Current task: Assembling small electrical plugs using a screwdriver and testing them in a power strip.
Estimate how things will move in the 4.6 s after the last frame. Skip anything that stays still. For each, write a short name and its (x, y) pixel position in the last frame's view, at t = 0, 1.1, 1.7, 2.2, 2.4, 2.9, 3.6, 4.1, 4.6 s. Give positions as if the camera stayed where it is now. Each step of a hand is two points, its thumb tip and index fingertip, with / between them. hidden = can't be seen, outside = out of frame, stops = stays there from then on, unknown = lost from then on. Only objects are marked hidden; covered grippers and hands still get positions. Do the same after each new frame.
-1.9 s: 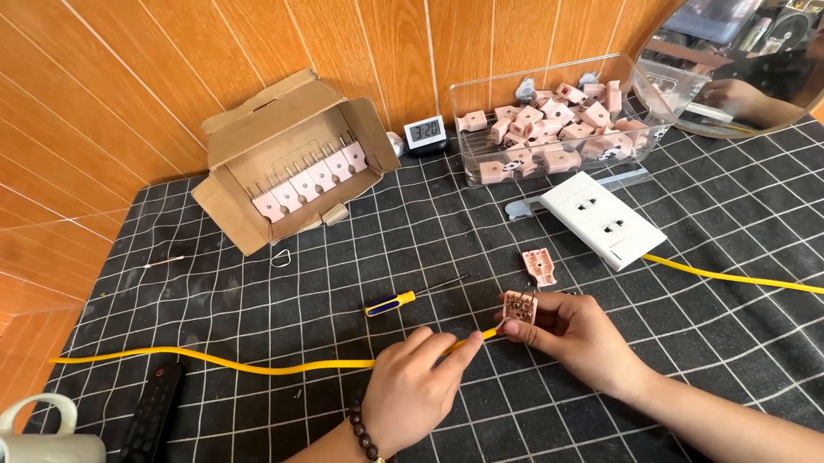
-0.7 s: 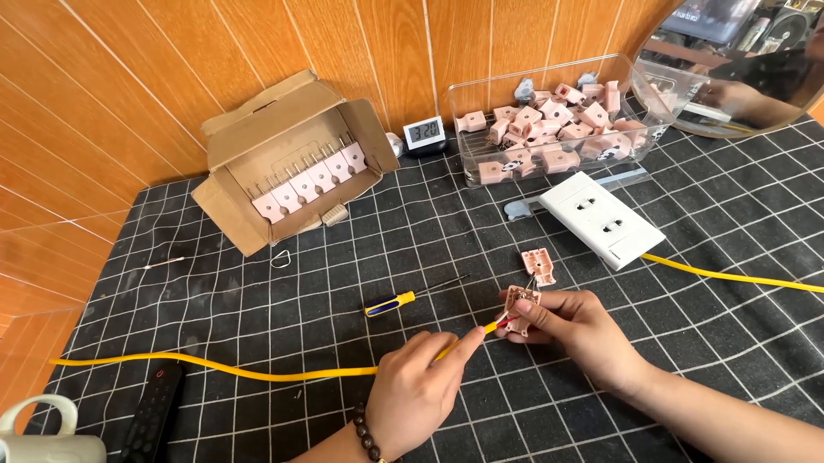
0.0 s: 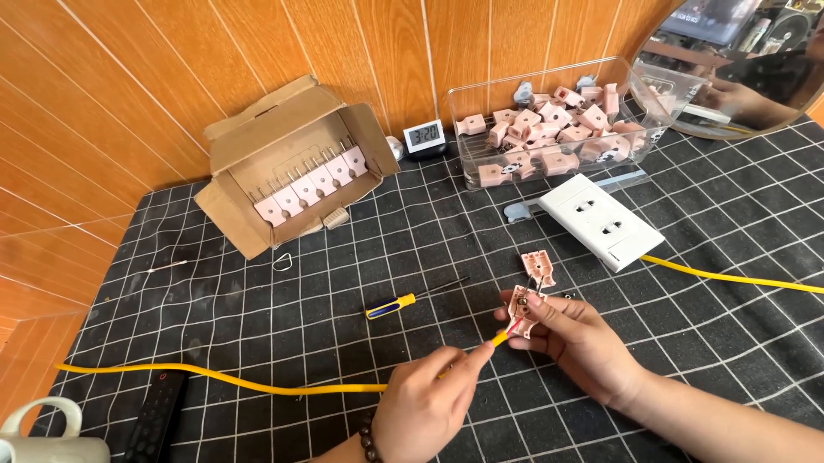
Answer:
pink plug body with metal prongs: (521, 310) (500, 362) (497, 375) (494, 386) (498, 387) (509, 357) (517, 344) (511, 333) (514, 338)
pink plug cover half: (537, 268) (537, 268) (537, 268) (537, 268) (517, 281) (459, 320) (503, 345) (502, 334) (506, 337)
yellow plug cable: (270, 388) (277, 389) (273, 395) (258, 400) (270, 401) (274, 396) (275, 385) (274, 379) (270, 377)
left hand: (473, 367)/(490, 346) (486, 355)/(492, 331) (488, 356)/(498, 352) (548, 310)/(547, 277) (548, 294)/(552, 276) (464, 339)/(459, 316) (503, 371)/(504, 345) (491, 357)/(502, 330) (509, 369)/(506, 344)
right hand: (531, 299)/(499, 302) (497, 359)/(477, 376) (483, 376)/(476, 390) (484, 394)/(482, 408) (486, 392)/(488, 407) (501, 355)/(492, 366) (499, 345)/(491, 362) (509, 349)/(487, 346) (497, 356)/(489, 350)

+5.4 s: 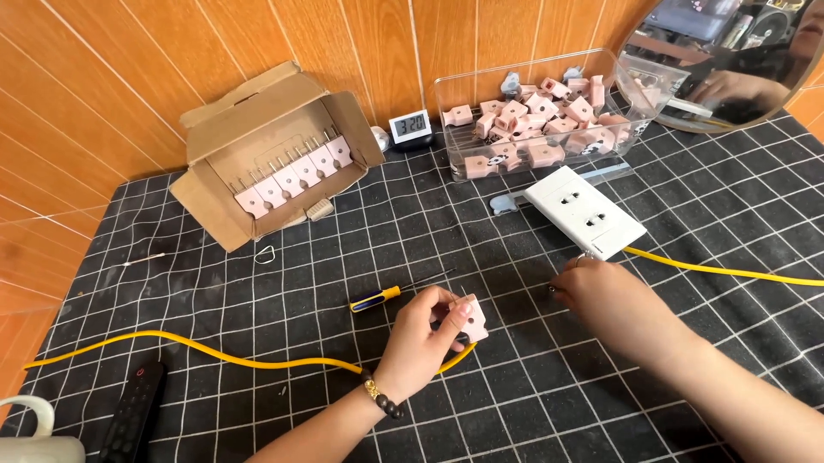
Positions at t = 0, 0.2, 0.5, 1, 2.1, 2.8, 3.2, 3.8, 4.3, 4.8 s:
pink plug body with metal prongs: (471, 319) (471, 321) (472, 323) (474, 324) (478, 322) (473, 323) (485, 337) (487, 341) (482, 332) (482, 332)
left hand: (469, 306)/(463, 316) (470, 309)/(463, 318) (472, 313)/(462, 321) (475, 315)/(466, 320) (483, 320)/(476, 320) (470, 309)/(468, 317) (479, 326)/(478, 325) (482, 329)/(480, 326) (484, 335)/(478, 323) (481, 331)/(473, 326)
right hand: (555, 300)/(567, 304) (598, 298)/(573, 310) (553, 282)/(568, 296) (546, 283)/(555, 293) (478, 335)/(479, 300) (547, 294)/(550, 300) (487, 342)/(484, 349) (497, 319)/(479, 338) (480, 360)/(472, 332) (479, 360)/(468, 337)

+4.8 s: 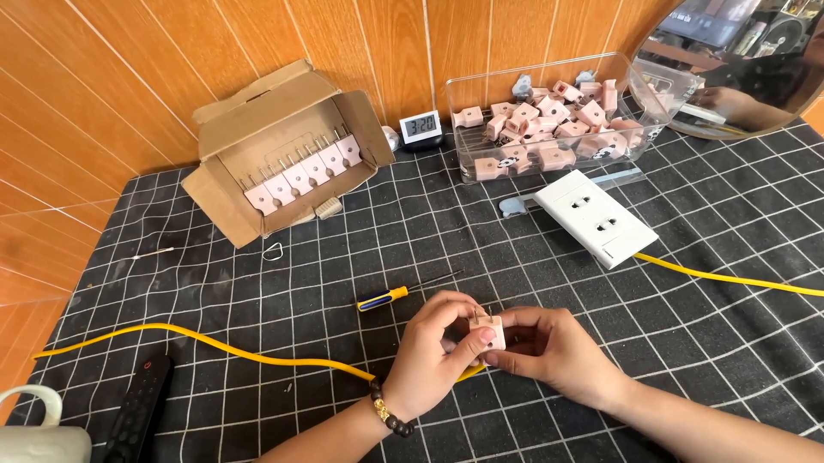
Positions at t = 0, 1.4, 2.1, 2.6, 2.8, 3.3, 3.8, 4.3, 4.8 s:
pink plug body with metal prongs: (489, 333) (492, 343) (508, 318) (526, 271) (523, 271) (520, 276) (515, 281) (510, 285) (508, 285)
yellow plug cable: (263, 360) (262, 361) (260, 359) (272, 337) stops
yellow and blue screwdriver: (390, 297) (390, 297) (399, 283) (405, 272) (434, 298) (450, 312) (462, 318) (457, 321) (471, 317)
left hand: (489, 332)/(480, 327) (485, 329)/(491, 322) (444, 309)/(438, 278) (415, 283)/(411, 261) (440, 307)/(437, 291) (451, 318)/(442, 314) (467, 331)/(459, 313) (467, 334)/(455, 307) (470, 341)/(477, 330)
right hand: (485, 362)/(475, 338) (504, 331)/(484, 336) (498, 338)/(506, 324) (514, 292)/(515, 279) (518, 289)/(518, 278) (512, 296)/(517, 284) (509, 299)/(518, 291) (505, 302)/(512, 294) (503, 303)/(512, 295)

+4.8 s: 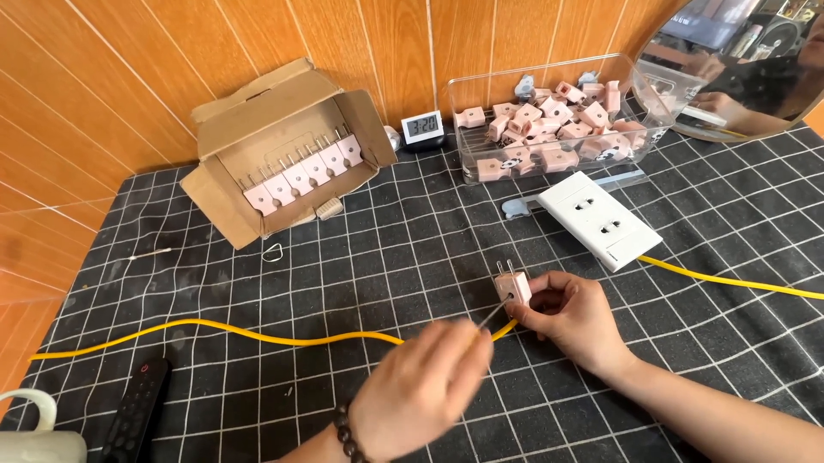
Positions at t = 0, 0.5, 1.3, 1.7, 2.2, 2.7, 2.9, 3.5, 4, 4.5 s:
pink plug body with metal prongs: (512, 289) (512, 290) (512, 290) (512, 288) (511, 289) (519, 284) (515, 289) (509, 355) (464, 315) (468, 336)
yellow plug cable: (273, 340) (270, 341) (272, 342) (271, 344) (269, 344) (269, 344) (269, 346) (253, 323) (236, 327) (240, 362)
yellow and blue screwdriver: (480, 325) (475, 329) (475, 332) (471, 331) (464, 317) (395, 280) (390, 282) (376, 288) stops
white power strip: (599, 220) (599, 220) (599, 220) (599, 220) (599, 220) (599, 220) (599, 220) (599, 220) (592, 219) (497, 347)
left hand: (478, 349)/(485, 338) (478, 348)/(479, 340) (483, 351)/(484, 346) (477, 345)/(459, 362) (458, 330)/(457, 315) (387, 285)/(398, 271) (426, 296)/(428, 280) (499, 374)/(507, 325) (455, 322)/(459, 302) (475, 347)/(476, 317)
right hand: (508, 308)/(517, 299) (508, 308)/(517, 301) (509, 308)/(516, 300) (508, 305)/(515, 299) (507, 304)/(514, 302) (509, 309)/(516, 268) (526, 284)/(507, 262) (516, 341)/(512, 351) (570, 249)/(606, 217) (502, 389)/(482, 305)

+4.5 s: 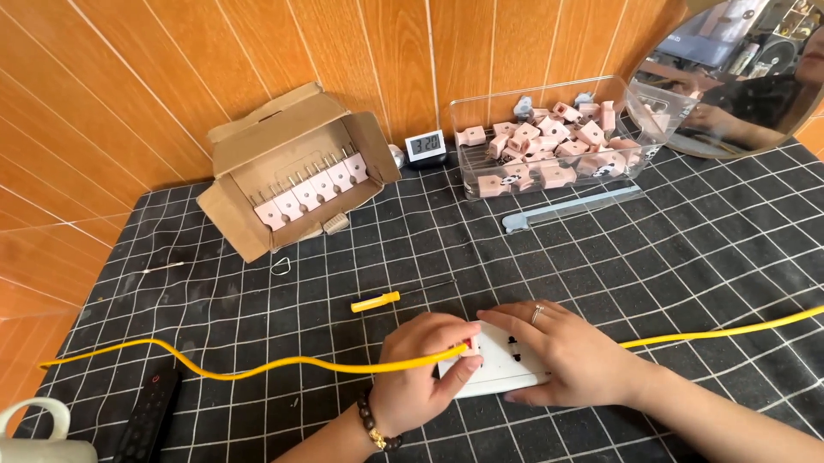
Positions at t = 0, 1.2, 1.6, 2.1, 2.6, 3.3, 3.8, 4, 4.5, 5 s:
left hand: (476, 357)/(477, 328) (481, 404)/(466, 304) (483, 399)/(476, 317) (481, 399)/(476, 323) (481, 400)/(468, 309) (479, 401)/(474, 325) (478, 401)/(476, 326) (480, 399)/(471, 311) (481, 399)/(466, 308) (480, 398)/(463, 306)
right hand: (505, 401)/(484, 317) (515, 398)/(487, 302) (513, 397)/(481, 322) (511, 397)/(482, 320) (509, 392)/(480, 318) (510, 396)/(489, 296) (510, 394)/(482, 314) (509, 396)/(481, 313) (508, 395)/(478, 317) (509, 395)/(478, 319)

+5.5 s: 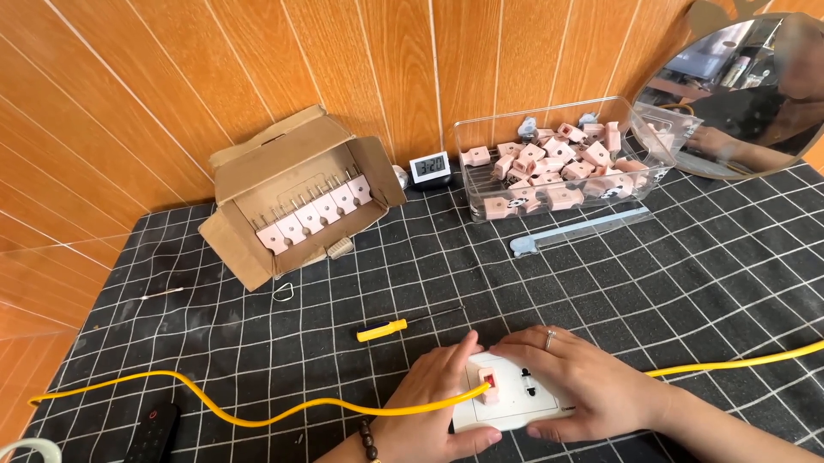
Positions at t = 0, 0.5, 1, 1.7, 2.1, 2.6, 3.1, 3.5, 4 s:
left hand: (496, 436)/(475, 336) (494, 436)/(479, 340) (494, 439)/(489, 358) stops
right hand: (525, 432)/(491, 352) (525, 434)/(492, 352) (525, 434)/(494, 340) (525, 434)/(491, 349) (526, 435)/(499, 334) (527, 435)/(500, 335) (526, 436)/(499, 338) (525, 435)/(492, 353) (524, 435)/(491, 354)

